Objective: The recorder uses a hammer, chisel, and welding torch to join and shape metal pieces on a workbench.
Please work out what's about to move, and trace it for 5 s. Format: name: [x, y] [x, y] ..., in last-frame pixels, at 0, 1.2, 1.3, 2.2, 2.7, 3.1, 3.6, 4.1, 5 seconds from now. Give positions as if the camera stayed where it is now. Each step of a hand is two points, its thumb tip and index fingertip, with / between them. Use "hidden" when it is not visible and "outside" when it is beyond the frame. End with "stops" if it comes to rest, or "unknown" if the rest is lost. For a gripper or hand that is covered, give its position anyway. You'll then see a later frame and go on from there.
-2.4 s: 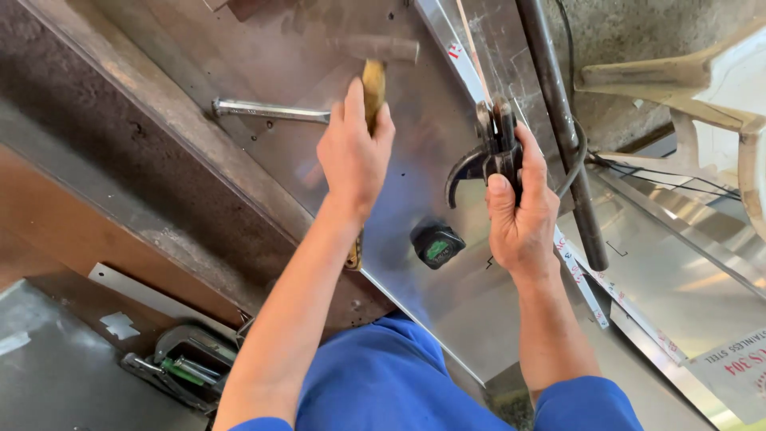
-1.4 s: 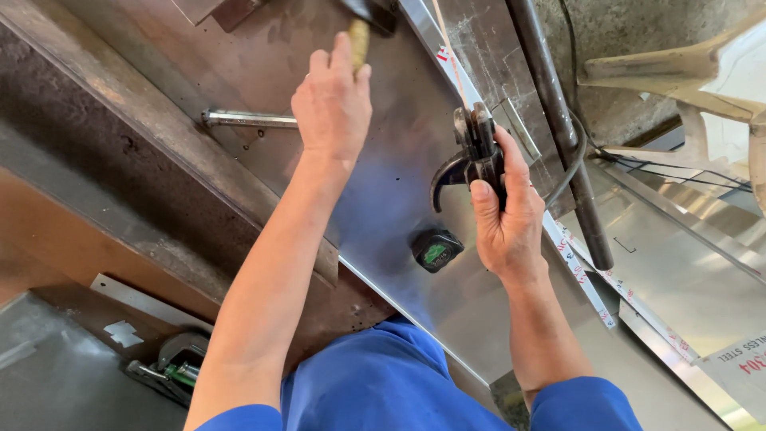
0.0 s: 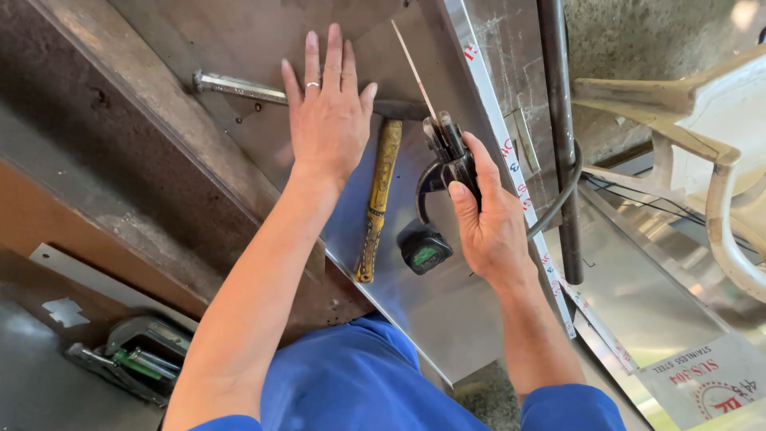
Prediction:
black welding electrode holder with rod: [454, 165] [441, 155] stops
right hand: [455, 182]/[473, 134] [442, 172]/[459, 126] [442, 172]/[459, 126] [444, 170]/[459, 124] [443, 170]/[458, 125] [445, 170]/[462, 124] [447, 171]/[463, 126] stops

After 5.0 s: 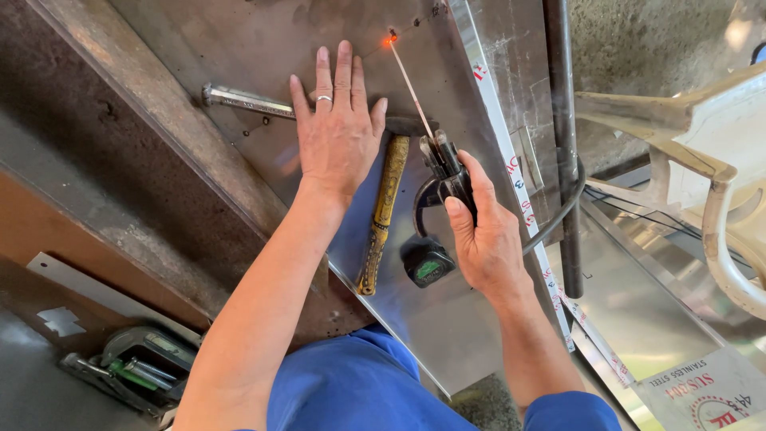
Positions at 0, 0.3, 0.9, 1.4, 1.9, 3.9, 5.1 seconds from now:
black welding electrode holder with rod: [450, 181] [443, 183] [439, 182] [441, 184] [438, 188] [466, 195] [556, 175]
left hand: [382, 103]/[353, 58] [384, 101]/[347, 61] [379, 100]/[349, 62] [376, 100]/[343, 62] [376, 120]/[341, 80] [389, 74]/[366, 82] [354, 201]/[338, 209]
right hand: [451, 199]/[468, 154] [442, 201]/[459, 157] [437, 200]/[452, 155] [440, 204]/[456, 157] [435, 204]/[450, 158] [461, 217]/[489, 184] [566, 198]/[572, 181]

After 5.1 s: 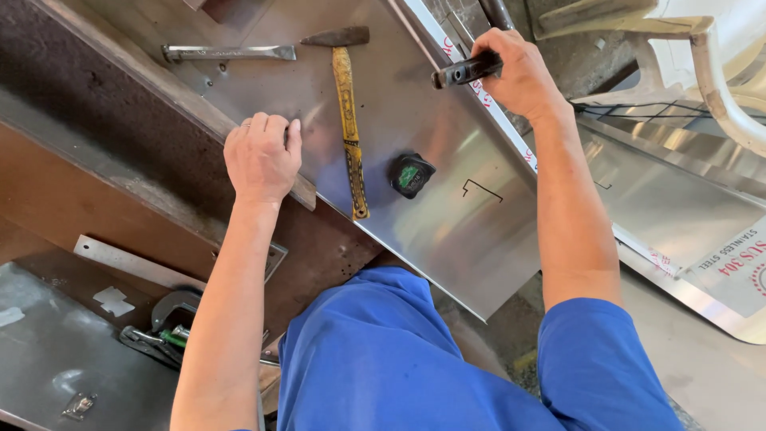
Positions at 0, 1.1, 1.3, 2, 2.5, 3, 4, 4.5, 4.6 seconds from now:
yellow-handled hammer: [348, 108] [348, 104] [336, 72] [320, 26] [318, 31] [300, 40] [324, 8] [301, 27] [301, 29]
black welding electrode holder with rod: [476, 67] [458, 72] stops
left hand: [297, 125]/[285, 134] [214, 61]/[172, 11] [206, 52]/outside [195, 42]/outside stops
right hand: [486, 76]/[479, 54] [345, 136]/[362, 123] [337, 93]/[346, 82] [313, 38]/[323, 16] [312, 41]/[319, 25] [301, 60]/[307, 42] [316, 18]/[323, 6] [299, 41]/[306, 25] [299, 46]/[305, 29]

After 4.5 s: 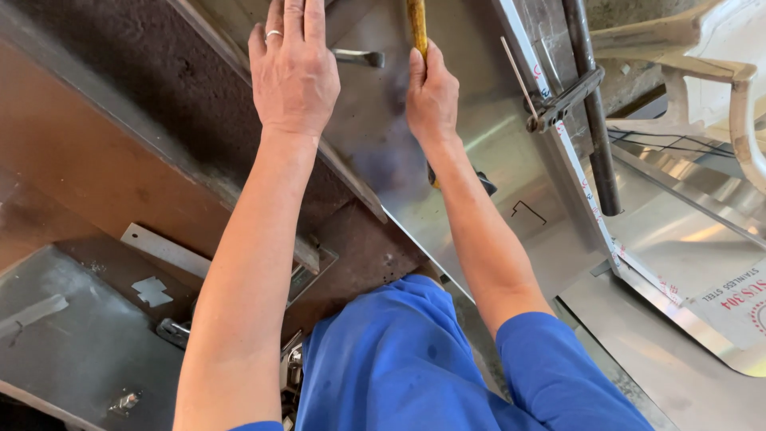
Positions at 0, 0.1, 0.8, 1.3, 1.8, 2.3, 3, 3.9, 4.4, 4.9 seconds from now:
yellow-handled hammer: [419, 36] [418, 38] [384, 74] [375, 102] [404, 153] [406, 147] [411, 44] [386, 71] [373, 99] [371, 111]
black welding electrode holder with rod: [565, 99] [565, 99] [565, 99] [565, 99] [565, 99] [565, 99] [565, 99] [565, 99] [565, 99] [556, 115]
right hand: [417, 51]/[423, 34] [414, 56]/[421, 38] [386, 101]/[390, 82] [381, 127]/[386, 104] [405, 177]/[417, 154] [407, 171]/[415, 147] [413, 63]/[411, 55] [391, 92]/[393, 85] [388, 129]/[399, 98] [563, 124]/[562, 95]

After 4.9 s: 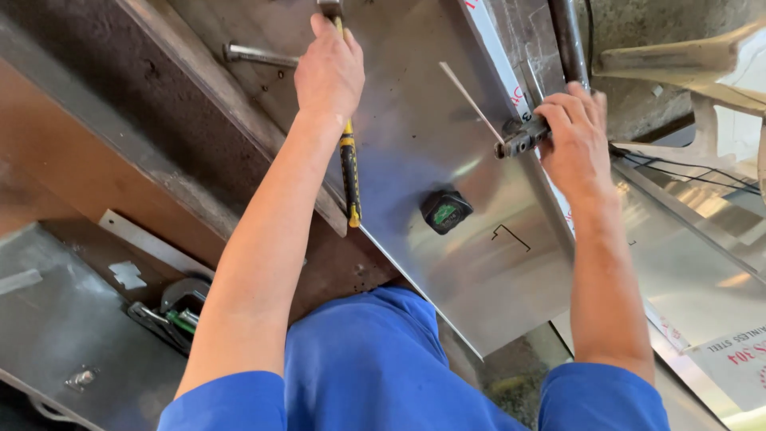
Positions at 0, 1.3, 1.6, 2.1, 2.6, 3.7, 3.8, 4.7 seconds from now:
yellow-handled hammer: [345, 117] [332, 21] [335, 18] [336, 20] [336, 21] [335, 22] [337, 21] [262, 92]
black welding electrode holder with rod: [535, 132] [429, 121] [425, 123] [425, 124] [422, 124] [427, 125] [427, 127] [410, 128]
steel chisel: [280, 59] [280, 59] [280, 59] [280, 59] [280, 59] [280, 59] [280, 59] [321, 84]
left hand: [347, 31]/[328, 34] [332, 35]/[314, 28] [330, 33]/[313, 23] [330, 34]/[315, 22] [330, 35]/[315, 24] [333, 36]/[315, 22] [332, 35]/[317, 19] [309, 46]/[288, 35]
right hand: [546, 141]/[542, 110] [434, 142]/[447, 124] [433, 146]/[449, 132] [432, 146]/[443, 129] [430, 145]/[440, 126] [434, 146]/[443, 125] [435, 148]/[444, 128] [421, 150]/[430, 127]

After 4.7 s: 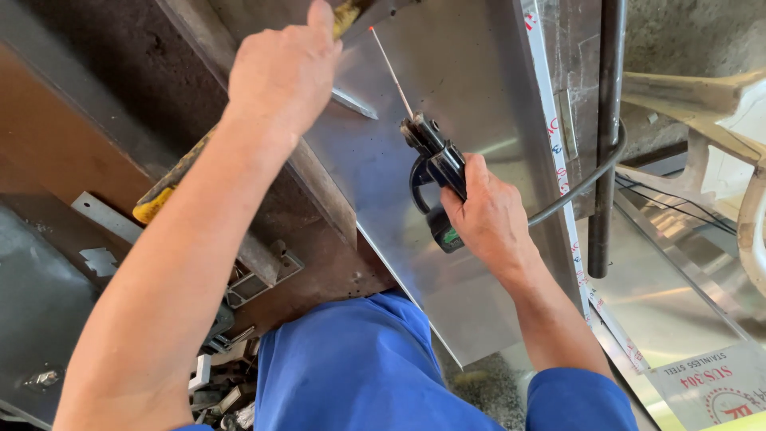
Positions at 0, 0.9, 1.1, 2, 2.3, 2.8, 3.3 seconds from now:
yellow-handled hammer: [269, 90] [263, 96] [263, 96] [254, 108] [253, 109] [326, 32] [320, 46]
black welding electrode holder with rod: [439, 159] [437, 159] [436, 159] [428, 164] [429, 164] [457, 165] [569, 134]
left hand: [335, 42]/[310, 21] [333, 45]/[310, 39] [327, 49]/[309, 39] [297, 73]/[295, 54] [298, 73]/[297, 55] [318, 62]/[301, 52] [334, 59]/[305, 47]
right hand: [448, 186]/[462, 164] [444, 186]/[458, 162] [443, 185]/[457, 158] [437, 190]/[450, 168] [438, 190]/[451, 169] [459, 185]/[474, 164] [555, 146]/[571, 120]

